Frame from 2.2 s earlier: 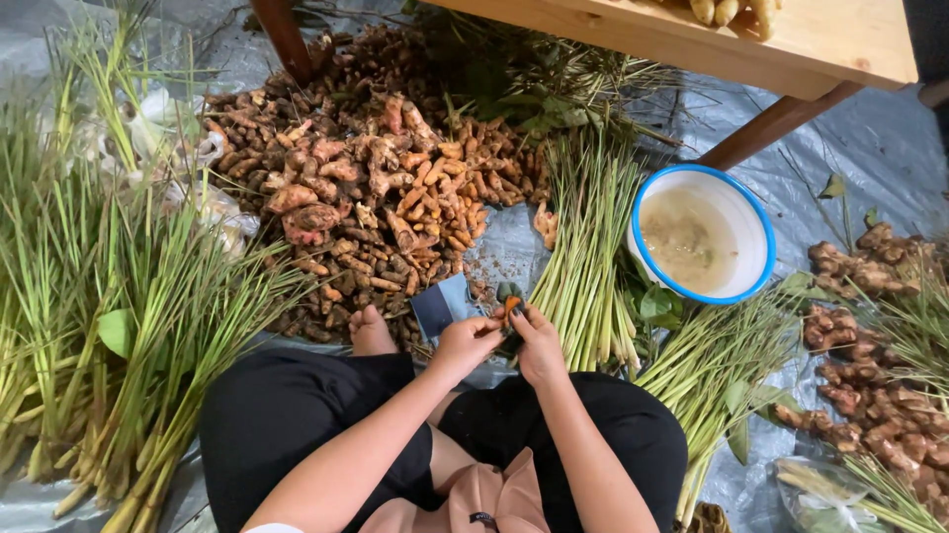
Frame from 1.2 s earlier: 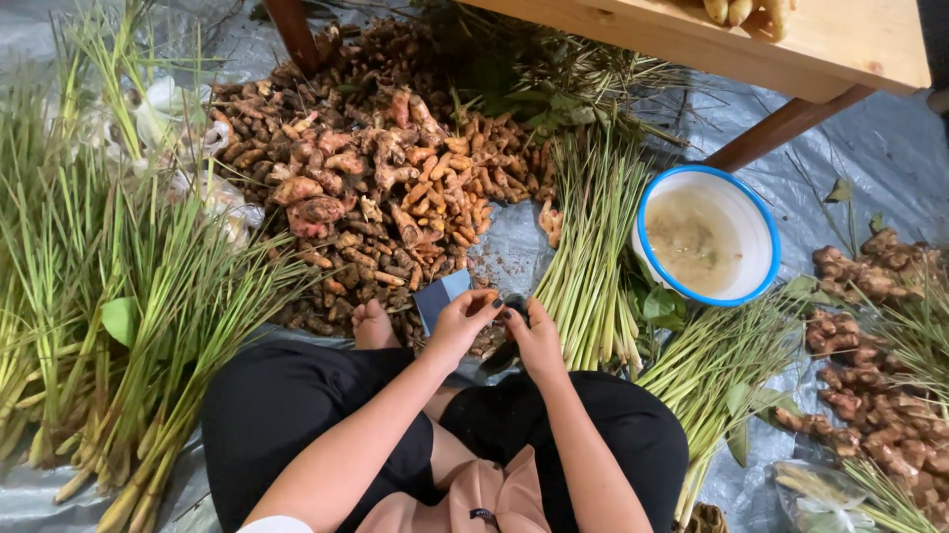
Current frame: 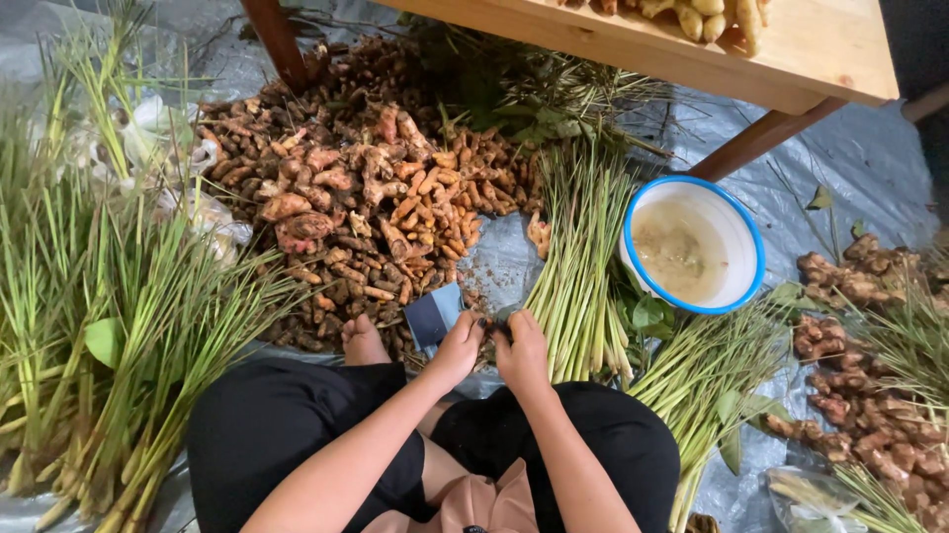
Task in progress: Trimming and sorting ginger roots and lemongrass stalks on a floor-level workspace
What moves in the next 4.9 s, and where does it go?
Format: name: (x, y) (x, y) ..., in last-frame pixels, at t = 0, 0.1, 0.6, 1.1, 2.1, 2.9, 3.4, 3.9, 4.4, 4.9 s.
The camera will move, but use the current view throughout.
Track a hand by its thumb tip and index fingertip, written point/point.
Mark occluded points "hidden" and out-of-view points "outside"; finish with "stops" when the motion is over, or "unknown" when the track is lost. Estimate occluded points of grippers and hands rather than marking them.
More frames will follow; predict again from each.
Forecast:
small orange turmeric root: (486, 321) (486, 320) (492, 315) (486, 317) (477, 316) (499, 314) (502, 309) (509, 336) (502, 317) (498, 322)
dark green and black cloth: (504, 321) (504, 322) (489, 341) (491, 349) (496, 318) (517, 331) (501, 340) (504, 350) (511, 313) (522, 315)
left hand: (479, 322)/(486, 327) (483, 319)/(486, 325) (480, 319)/(493, 307) (487, 318)/(496, 309) (485, 316)/(482, 317) (487, 317)/(485, 312) (489, 317)/(476, 315) (499, 334)/(502, 323) (492, 324)/(495, 323) (492, 326)/(494, 335)
right hand: (495, 331)/(506, 334) (499, 326)/(511, 328) (476, 327)/(478, 315) (483, 337)/(490, 338) (492, 326)/(492, 298) (527, 307)/(521, 310) (501, 318)/(495, 316) (517, 313)/(513, 348) (502, 315)/(510, 309) (531, 303)/(526, 304)

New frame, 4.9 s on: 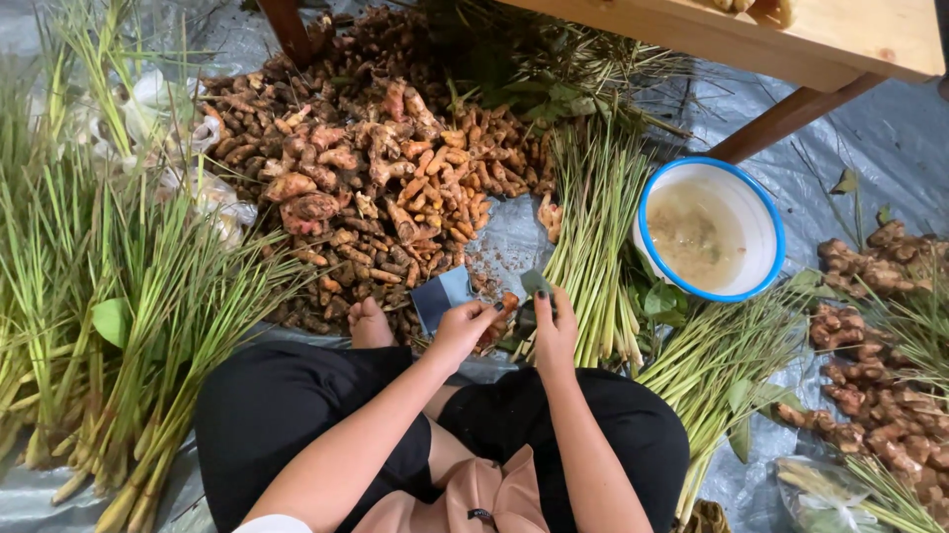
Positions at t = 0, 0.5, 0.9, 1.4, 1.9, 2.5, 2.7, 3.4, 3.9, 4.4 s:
small orange turmeric root: (506, 306) (484, 301) (493, 306) (504, 312) (505, 299) (503, 305) (499, 306) (490, 296) (497, 301) (488, 304)
dark green and black cloth: (531, 301) (501, 318) (501, 328) (524, 318) (500, 306) (505, 332) (507, 333) (510, 306) (515, 312) (506, 306)
left hand: (500, 311)/(501, 320) (482, 298)/(488, 295) (484, 305)/(490, 299) (495, 305)/(500, 307) (501, 311)/(492, 307) (504, 308)/(505, 299) (506, 309)/(502, 304) (494, 302)/(498, 275) (492, 309)/(492, 299) (493, 311)/(488, 307)
right hand: (540, 289)/(535, 289) (497, 311)/(504, 290) (504, 306)/(501, 291) (527, 293)/(525, 304) (498, 306)/(500, 295) (506, 296)/(499, 304) (510, 297)/(508, 322) (511, 303)/(511, 296) (499, 312)/(512, 311) (503, 316)/(508, 310)

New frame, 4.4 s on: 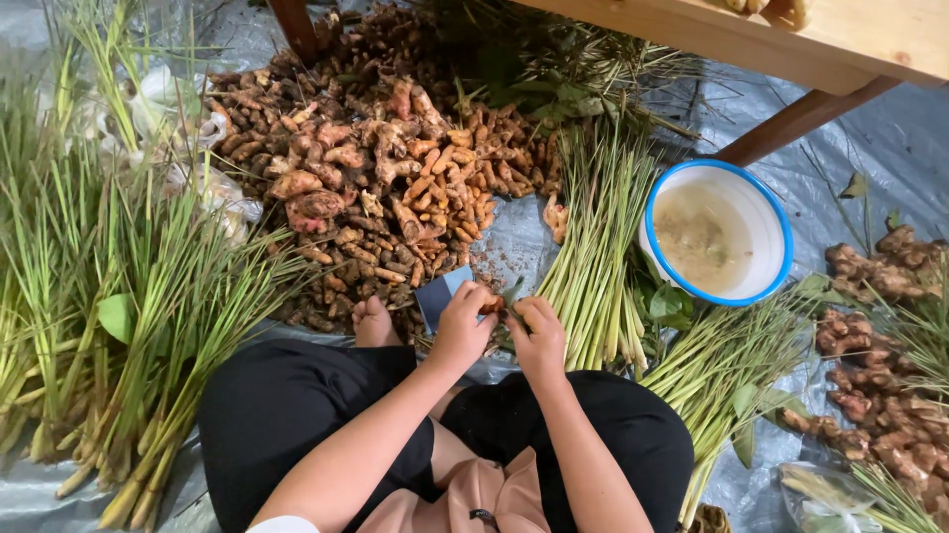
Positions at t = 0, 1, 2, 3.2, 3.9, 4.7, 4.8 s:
dark green and black cloth: (510, 305) (516, 318) (526, 304) (518, 322) (512, 321) (519, 318) (526, 325)
left hand: (497, 311)/(492, 306) (503, 309)/(493, 304) (502, 302)/(498, 288) (506, 315)/(506, 313) (502, 298)/(500, 291) (504, 304)/(507, 290) (507, 304)/(509, 290)
right hand: (507, 315)/(512, 310) (518, 307)/(520, 305) (534, 316)/(536, 287) (511, 315)/(518, 308) (514, 304)/(511, 298) (513, 305)/(517, 312) (524, 298)/(523, 306)

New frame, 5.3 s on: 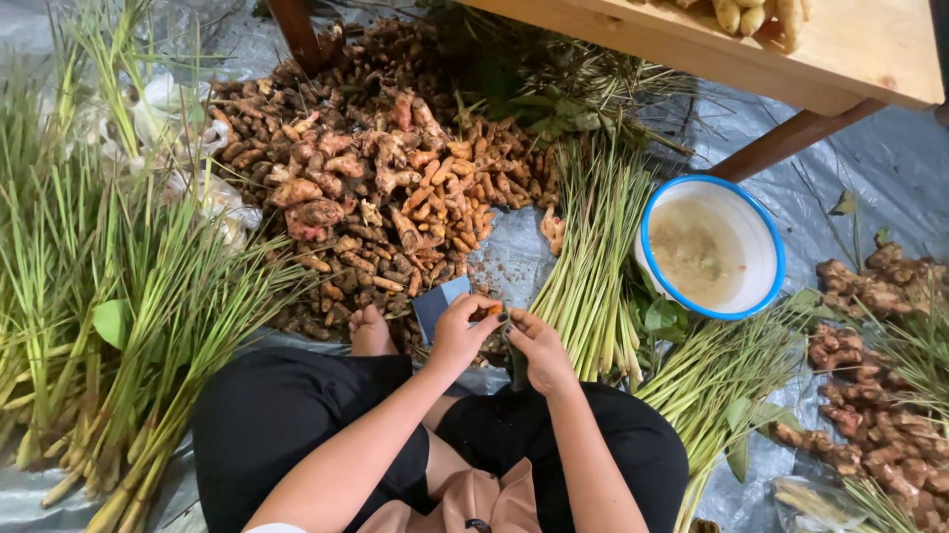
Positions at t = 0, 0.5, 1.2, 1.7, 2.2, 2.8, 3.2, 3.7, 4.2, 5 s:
small orange turmeric root: (491, 309) (494, 311) (496, 290) (610, 15) outside outside hidden hidden hidden hidden
dark green and black cloth: (515, 346) (517, 340) (515, 326) (586, 181) (663, 25) (597, 112) (551, 174) (514, 344) (518, 327) (541, 314)
left hand: (501, 313)/(498, 304) (507, 315)/(503, 307) (485, 276)/(495, 270) (485, 270)/(496, 260) (484, 268)/(497, 265) (487, 274)/(497, 271) (487, 280)/(495, 270) (495, 314)/(491, 320) (490, 301)/(486, 291) (455, 221)/(462, 187)
right hand: (504, 329)/(502, 310) (520, 318)/(510, 319) (512, 296)/(516, 317) (619, 42)/(615, 53) outside outside (551, 163)/(560, 130) (504, 351)/(509, 332) (529, 324)/(526, 322) (572, 312)/(557, 299)

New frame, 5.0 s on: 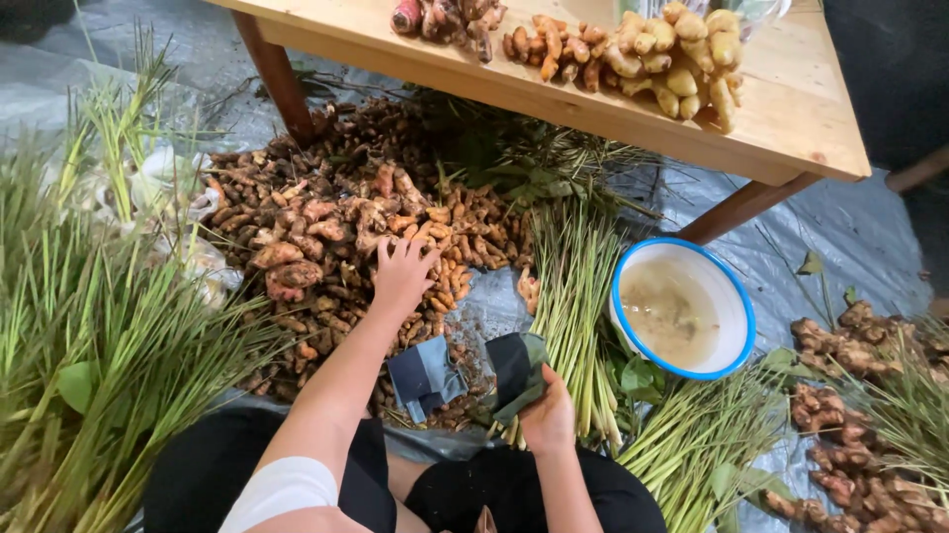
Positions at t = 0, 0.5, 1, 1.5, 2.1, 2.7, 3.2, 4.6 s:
dark green and black cloth: (515, 372) (515, 369) (502, 377) (496, 386) (493, 393) (488, 383) (488, 384) (488, 405)
knobbly orange turmeric root: hidden (415, 273) (467, 373) (463, 378) (471, 372) (475, 380) stops
left hand: (430, 280)/(436, 248) (416, 274)/(417, 264) (449, 362)/(456, 362) (458, 370)/(461, 374) (474, 385)/(472, 371) (473, 391)/(476, 383) (475, 389)/(478, 381) (471, 380)/(478, 368)
right hand: (545, 370)/(530, 356) (547, 365)/(519, 347) (526, 392)/(520, 376) (491, 393)/(496, 374) (490, 379)/(493, 378) (487, 390)/(490, 376) (498, 381)/(498, 389) (500, 371)/(488, 373)

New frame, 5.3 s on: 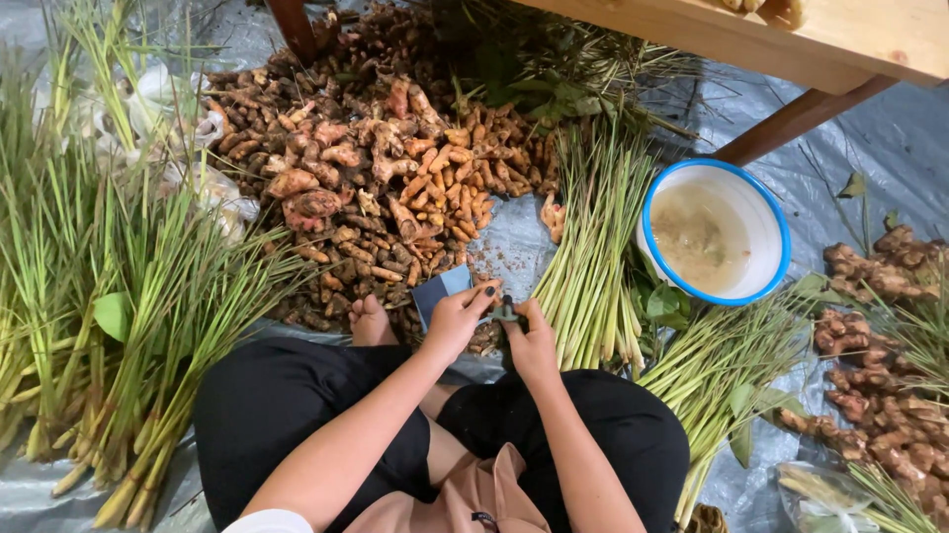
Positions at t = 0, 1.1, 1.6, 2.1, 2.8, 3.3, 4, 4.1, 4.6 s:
dark green and black cloth: (506, 315) (511, 323) (516, 333) (528, 303) (507, 327) (529, 321) (518, 328) (526, 327) (508, 327)
knobbly orange turmeric root: (491, 296) (497, 295) (499, 308) (497, 300) (489, 301) (498, 299) (505, 304) (507, 308) (494, 299)
left hand: (492, 289)/(497, 286) (491, 295)/(497, 297) (509, 310)/(509, 306) (497, 299)/(496, 294) (496, 302)/(500, 293) (493, 292)/(499, 284) (506, 307)/(513, 300) (506, 303)/(508, 292) (498, 301)/(494, 293)
right hand: (504, 320)/(508, 313) (498, 305)/(507, 294) (531, 298)/(520, 313) (576, 297)/(529, 284) (507, 313)/(518, 315) (526, 297)/(528, 293) (516, 308)/(521, 307) (524, 303)/(524, 300) (506, 307)/(508, 308)

